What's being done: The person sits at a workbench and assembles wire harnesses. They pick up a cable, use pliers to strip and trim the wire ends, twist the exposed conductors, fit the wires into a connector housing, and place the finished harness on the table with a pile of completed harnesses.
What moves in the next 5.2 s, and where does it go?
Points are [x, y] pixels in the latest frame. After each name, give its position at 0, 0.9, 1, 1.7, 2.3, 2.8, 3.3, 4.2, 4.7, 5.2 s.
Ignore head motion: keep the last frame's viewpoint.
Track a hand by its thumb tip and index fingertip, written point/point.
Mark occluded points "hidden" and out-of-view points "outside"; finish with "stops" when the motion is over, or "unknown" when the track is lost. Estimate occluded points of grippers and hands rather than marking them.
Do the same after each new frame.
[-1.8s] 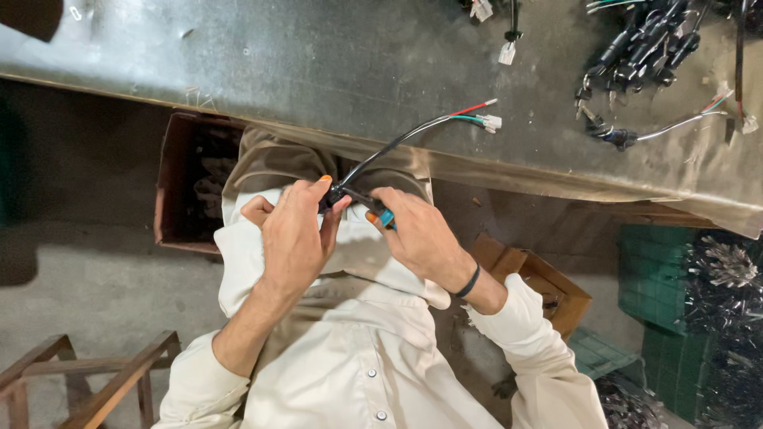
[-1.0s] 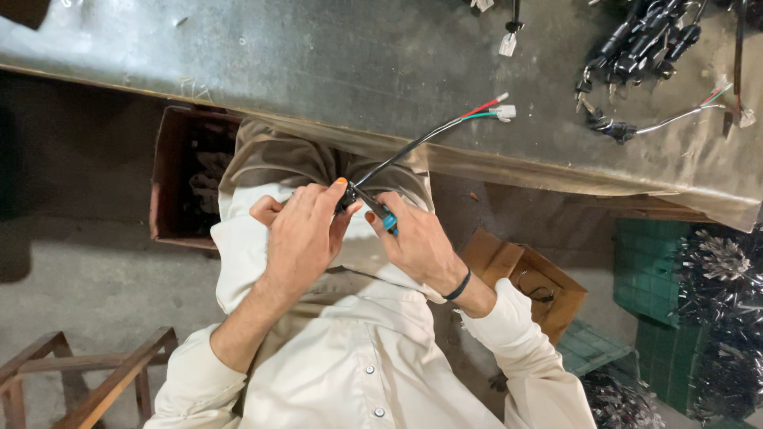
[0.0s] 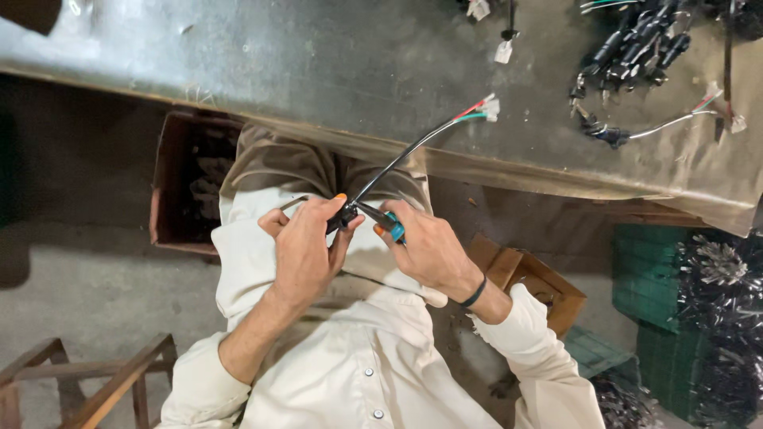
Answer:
blue and yellow pliers: [390, 223] [476, 59] [479, 59] stops
black key switch wire harness: hidden hidden hidden [327, 132] [359, 193] [468, 225] [461, 214] [450, 161] [431, 200] [428, 132]
right hand: [381, 232]/[384, 206] [447, 97]/[485, 58] [450, 103]/[490, 70] [423, 204]/[416, 180] [420, 264]/[446, 282] [410, 233]/[421, 220] [413, 231]/[403, 214] [394, 210]/[383, 200] [392, 211]/[386, 200] [475, 97]/[493, 90]

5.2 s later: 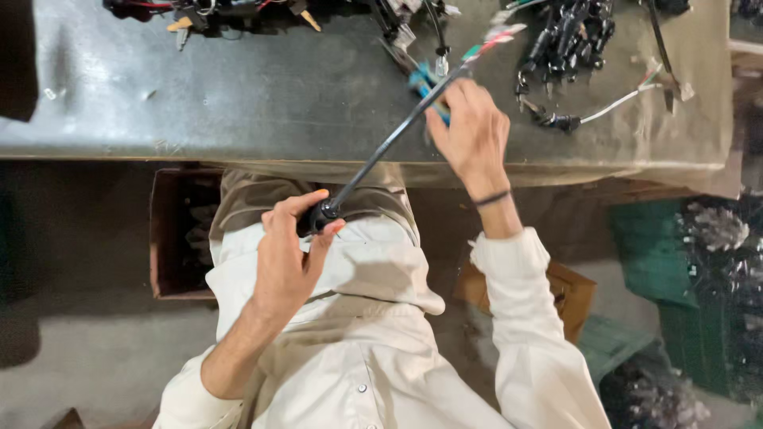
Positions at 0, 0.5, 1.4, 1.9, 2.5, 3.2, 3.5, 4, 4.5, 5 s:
blue and yellow pliers: [424, 81] [346, 233] [354, 241] [371, 235] [367, 245] [420, 78] [420, 88] stops
black key switch wire harness: [384, 149] [360, 176] [354, 171] [392, 204] [353, 168] [636, 29] stops
black key switch wire harness: hidden hidden hidden hidden hidden hidden hidden [303, 19] [280, 161] [318, 173]
left hand: [335, 226]/[317, 195] [316, 233]/[306, 218] [319, 232]/[306, 212] [342, 268]/[330, 245] [332, 231]/[313, 212] outside outside [294, 10]/[322, 45] [273, 165]/[294, 177] [359, 223]/[383, 207]
right hand: [427, 111]/[441, 102] [357, 255]/[349, 230] [350, 249]/[348, 227] [352, 229]/[363, 222] [366, 250]/[362, 229] [373, 102]/[407, 41] [379, 105]/[407, 46] [413, 137]/[423, 118] [319, 289]/[330, 288] [391, 256]/[404, 261]

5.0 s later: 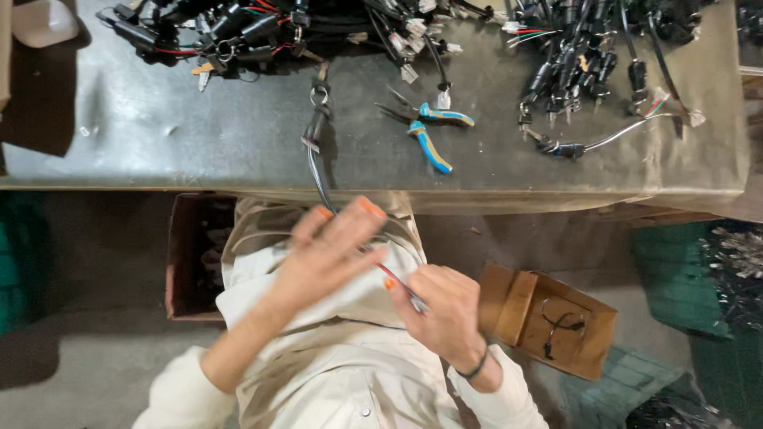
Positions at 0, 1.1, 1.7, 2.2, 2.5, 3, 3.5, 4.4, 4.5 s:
blue and yellow pliers: [422, 122] [422, 122] [422, 122] [422, 122] [422, 122] [422, 122] [422, 122] [375, 256] [352, 269]
black key switch wire harness: [325, 200] [437, 249] [441, 258] [439, 287] [432, 285] [413, 288] [451, 263] [352, 177] [355, 193]
left hand: [365, 249]/[388, 234] [345, 288]/[366, 280] [353, 289]/[343, 270] [350, 290]/[344, 273] [348, 293]/[346, 278] [365, 296]/[359, 274] [372, 279]/[383, 255] [316, 241]/[302, 220] [318, 245]/[306, 225]
right hand: [396, 282]/[408, 287] [398, 265]/[388, 252] [390, 274]/[375, 265] [384, 293]/[372, 290] [374, 297]/[367, 279] [373, 296]/[362, 281] [387, 266]/[379, 262] [392, 279]/[380, 263] [365, 298]/[352, 274]

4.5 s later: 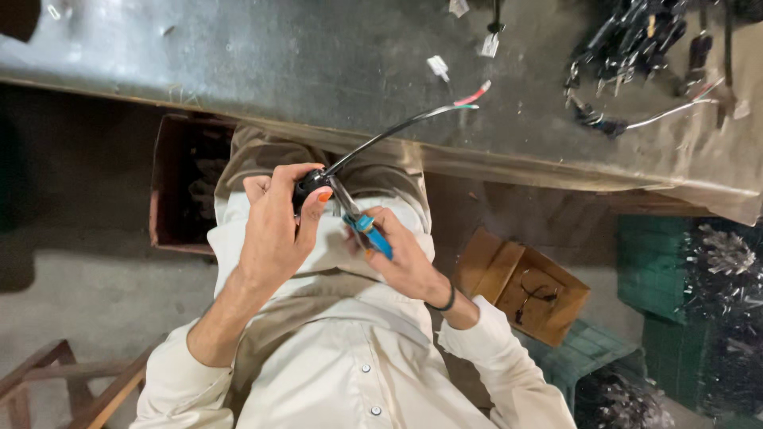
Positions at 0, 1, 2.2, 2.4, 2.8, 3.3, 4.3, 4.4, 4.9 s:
blue and yellow pliers: [360, 223] [362, 214] [371, 221] [400, 164] [447, 71] stops
black key switch wire harness: [376, 139] [365, 141] [370, 145] [535, 37] hidden hidden hidden hidden hidden
black key switch wire harness: hidden hidden hidden hidden hidden outside [307, 147] [299, 144] [412, 193]
left hand: [328, 193]/[316, 169] [327, 197]/[310, 177] [335, 210]/[320, 191] [478, 120]/[479, 57] unknown
right hand: [369, 254]/[358, 227] [353, 219]/[358, 196] [370, 228]/[367, 203] [418, 144]/[430, 102] [420, 92]/[466, 39] [426, 95]/[485, 53] [365, 229]/[387, 228] [376, 242]/[396, 238] [430, 250]/[460, 184]

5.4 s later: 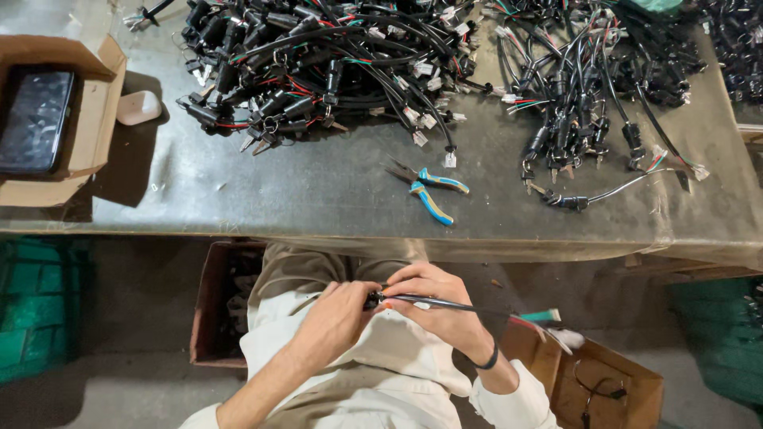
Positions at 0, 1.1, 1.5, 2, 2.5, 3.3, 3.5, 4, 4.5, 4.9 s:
blue and yellow pliers: [422, 184] [422, 184] [422, 184] [422, 184] [423, 242] [388, 301] [382, 308] [387, 316] [399, 314] [387, 313]
black key switch wire harness: [435, 302] [423, 286] [443, 294] [432, 252] [399, 234] [401, 265] [383, 250] [391, 244] [412, 274] [379, 243]
left hand: [385, 310]/[377, 285] [377, 302]/[371, 287] [395, 315]/[416, 311] [369, 311]/[363, 269] [354, 294]/[346, 268] [361, 312]/[354, 295] [354, 304]/[340, 284] [360, 303]/[348, 283] [370, 340]/[360, 320] [357, 305]/[343, 290]
right hand: [393, 305]/[392, 292] [386, 313]/[378, 297] [401, 315]/[394, 312] [395, 303]/[401, 280] [436, 263]/[443, 250] [381, 304]/[381, 284] [381, 320]/[374, 295] [382, 325]/[384, 306] [378, 300]/[391, 302] [384, 324]/[385, 304]

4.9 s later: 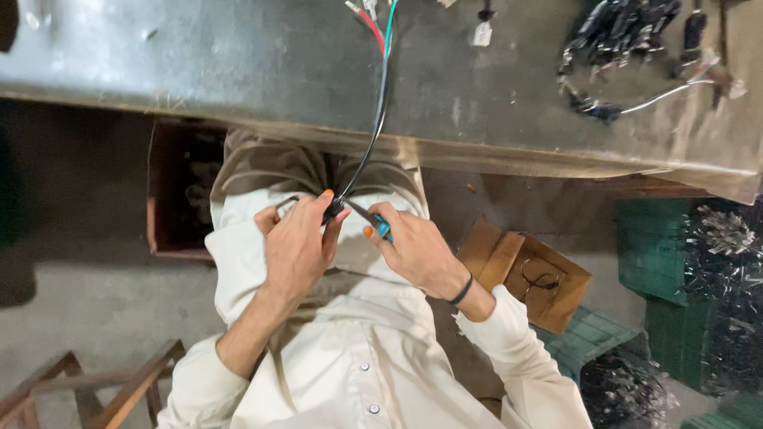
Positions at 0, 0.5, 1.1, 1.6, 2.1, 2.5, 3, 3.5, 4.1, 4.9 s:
blue and yellow pliers: [377, 223] [414, 154] [475, 41] stops
black key switch wire harness: hidden hidden outside [357, 154] [359, 169] [315, 167] [345, 184] [456, 217] [448, 204] [446, 168]
left hand: [344, 212]/[328, 195] outside [321, 58]/[345, 44] [257, 134]/[299, 94] [293, 133]/[290, 94] [392, 195]/[389, 196] [331, 166]/[343, 140] [359, 202]/[350, 173] [358, 243]/[376, 234] [376, 205]/[371, 183]
right hand: [372, 233]/[375, 212] [409, 70]/[454, 3] [409, 111]/[446, 67] [434, 204]/[438, 193] [452, 231]/[444, 223] [381, 259]/[404, 252] [403, 253]/[428, 270] [412, 242]/[436, 215] [393, 221]/[398, 209] [394, 207]/[379, 197]

